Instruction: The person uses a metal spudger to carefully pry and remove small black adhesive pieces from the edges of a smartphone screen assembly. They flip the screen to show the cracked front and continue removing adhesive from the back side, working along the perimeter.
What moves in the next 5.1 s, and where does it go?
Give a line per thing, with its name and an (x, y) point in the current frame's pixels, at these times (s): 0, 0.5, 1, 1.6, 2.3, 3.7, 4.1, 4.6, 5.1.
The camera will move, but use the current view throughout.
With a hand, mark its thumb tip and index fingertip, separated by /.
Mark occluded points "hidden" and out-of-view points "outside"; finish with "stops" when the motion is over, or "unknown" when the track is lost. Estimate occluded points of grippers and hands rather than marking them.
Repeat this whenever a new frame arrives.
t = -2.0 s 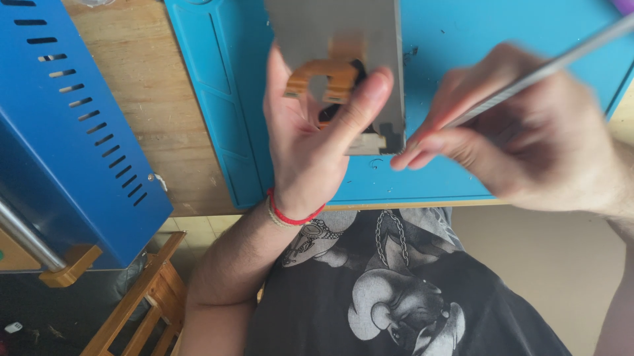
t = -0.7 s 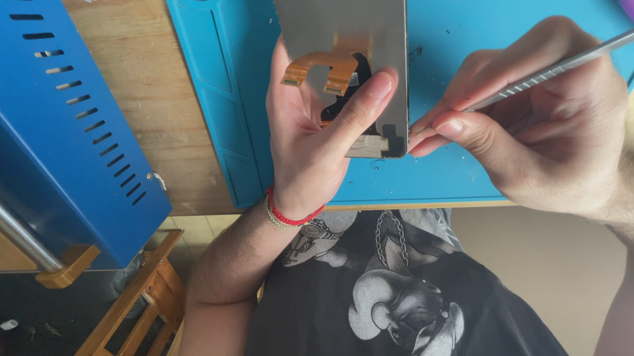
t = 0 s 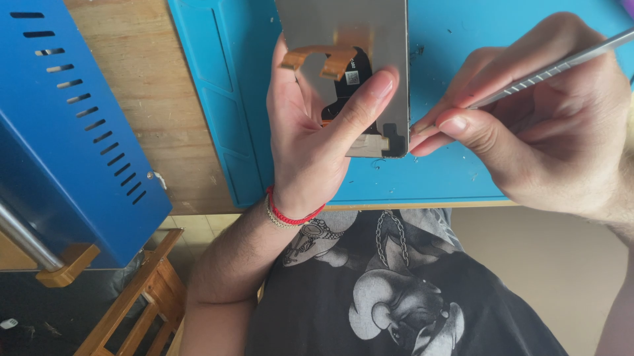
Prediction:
cracked smartphone screen assembly: (346, 59) (347, 59) (348, 60) (343, 58) (361, 53) (389, 61) (388, 55) (369, 53) (360, 50)
metal scalpel-style spudger: (540, 76) (538, 76) (536, 76) (498, 34) outside stops
left hand: (389, 84)/(348, 38) (389, 82)/(349, 38) (390, 85)/(351, 42) (386, 86)/(348, 42) (407, 98)/(354, 43) (410, 128)/(379, 45) (410, 131)/(374, 61) (395, 127)/(363, 59) (383, 122)/(349, 54)
right hand: (440, 116)/(442, 127) (441, 116)/(446, 122) (441, 125)/(469, 99) (458, 95)/(469, 65) (419, 135)/(438, 140) (438, 100)/(461, 90) (435, 178)/(439, 164) (430, 164)/(421, 171) (433, 109)/(451, 98)

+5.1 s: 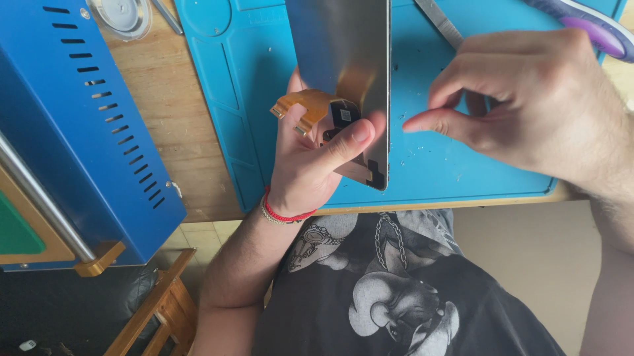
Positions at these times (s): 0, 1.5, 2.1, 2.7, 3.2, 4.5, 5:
cracked smartphone screen assembly: (344, 71) (316, 62) (319, 63) (387, 223) (395, 192) (402, 178) (399, 176)
left hand: (366, 130)/(336, 75) (364, 110)/(323, 71) (366, 130)/(328, 82) (365, 208)/(362, 234) (332, 175)/(340, 139) (399, 180)/(393, 144) (395, 180)/(385, 142)
right hand: (409, 117)/(423, 107) (401, 153)/(397, 139) (403, 113)/(393, 115) (446, 173)/(417, 150) (441, 189)/(435, 159) (433, 155)/(446, 131) (432, 155)/(438, 120)

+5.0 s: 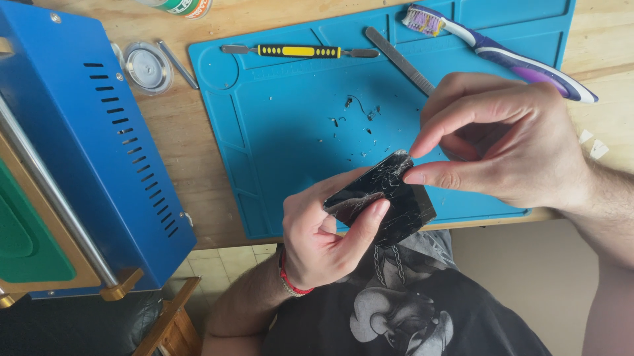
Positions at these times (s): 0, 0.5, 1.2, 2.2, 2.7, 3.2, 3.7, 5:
cracked smartphone screen assembly: (384, 200) (382, 199) (390, 206) (386, 246) (374, 229) (383, 228) (389, 236) (348, 169)
left hand: (381, 203)/(371, 171) (382, 200)/(377, 171) (391, 210)/(394, 183) (376, 229)/(376, 185) (373, 217)/(374, 184) (385, 220)/(379, 191) (384, 219)/(383, 187) (333, 161)/(316, 136)
right hand: (412, 180)/(414, 151) (410, 180)/(415, 155) (416, 168)/(423, 163) (410, 129)/(411, 127) (416, 167)/(410, 166) (426, 165)/(423, 164) (429, 188)/(422, 184) (426, 159)/(408, 123)

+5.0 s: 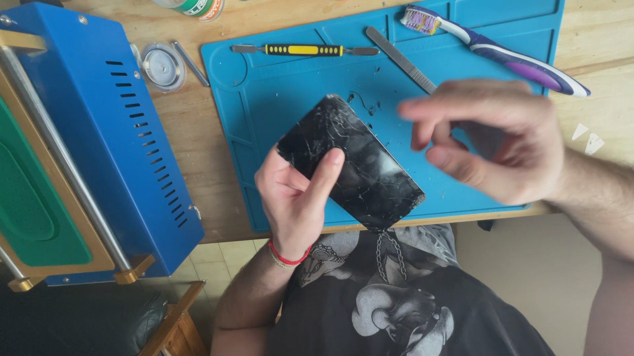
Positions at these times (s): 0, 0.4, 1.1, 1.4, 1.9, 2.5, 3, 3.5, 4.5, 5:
cracked smartphone screen assembly: (351, 162) (324, 157) (411, 204) (406, 204) (397, 215) (393, 200) (386, 197) (368, 156) (374, 187) (386, 195)
left hand: (336, 154)/(320, 131) (282, 171)/(255, 134) (399, 212)/(385, 174) (388, 191)/(376, 182) (357, 172)/(356, 197) (374, 179)/(381, 157) (382, 178)/(349, 206) (326, 157)/(311, 135) (321, 185)/(404, 152) (401, 197)/(421, 172)
right hand: (423, 149)/(406, 115) (407, 158)/(401, 151) (404, 175)/(398, 156) (415, 160)/(407, 137) (411, 179)/(413, 177) (407, 168)/(410, 162) (428, 128)/(415, 131) (403, 160)/(409, 160) (399, 178)/(392, 119) (423, 145)/(419, 146)

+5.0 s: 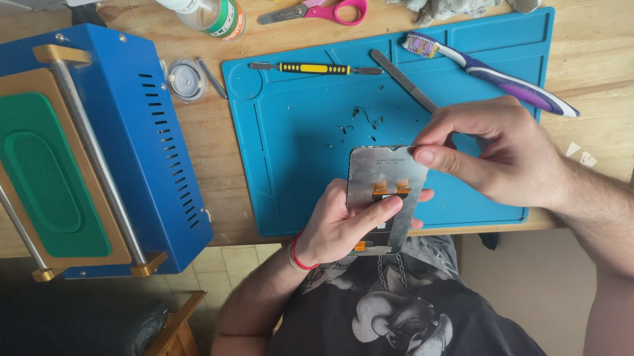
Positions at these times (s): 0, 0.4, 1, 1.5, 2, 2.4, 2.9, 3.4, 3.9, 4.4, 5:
cracked smartphone screen assembly: (384, 201) (394, 203) (410, 229) (384, 234) (381, 202) (324, 139) (332, 162) (350, 179) (350, 177) (362, 183) (353, 187)
metal scalpel-style spudger: (408, 85) (408, 85) (408, 85) (408, 85) (408, 85) (408, 85) (408, 85) (418, 112) (475, 99) (461, 161) (497, 98)
left hand: (398, 203)/(418, 181) (402, 217)/(422, 209) (412, 244)/(424, 248) (330, 217)/(415, 215) (282, 181)/(392, 185) (285, 161)/(302, 130) (300, 164)/(316, 131) (362, 192)/(348, 153) (364, 189)/(347, 161) (378, 192)/(355, 163) (365, 189)/(353, 163)
right hand: (418, 156)/(416, 157) (425, 173)/(412, 155) (422, 183)/(425, 178) (405, 177)/(396, 184) (408, 135)/(397, 143) (393, 209)/(394, 188) (411, 120)/(450, 105) (440, 130)/(439, 114) (457, 132)/(446, 139) (404, 169)/(410, 169) (430, 124)/(437, 123)

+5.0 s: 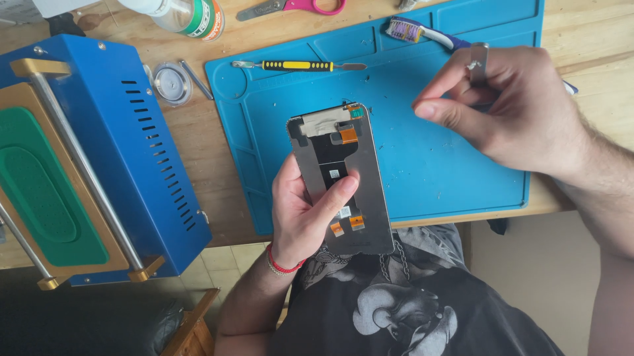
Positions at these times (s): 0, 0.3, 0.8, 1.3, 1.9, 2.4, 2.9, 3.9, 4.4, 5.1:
cracked smartphone screen assembly: (342, 181) (337, 175) (331, 151) (326, 153) (326, 145) (330, 143) (320, 138) (327, 140) stops
metal scalpel-style spudger: (479, 79) (475, 57) (453, 82) (411, 96) (389, 100) (389, 109) (388, 121) (390, 111) stops
left hand: (354, 182)/(340, 156) (347, 177)/(335, 151) (345, 150)/(321, 112) (345, 153)/(316, 122) (341, 139)/(316, 123) (343, 138)/(319, 119) (333, 132)/(301, 140) (340, 133)/(317, 126) (340, 135)/(316, 129) (338, 133)/(311, 136)
right hand: (418, 110)/(425, 109) (449, 67)/(426, 92) (466, 55)/(415, 77) (419, 121)/(405, 117) (393, 129)/(411, 103) (391, 124)/(408, 111) (384, 140)/(394, 131) (391, 124)/(412, 111) (388, 125)/(406, 115) (387, 123)/(405, 114)

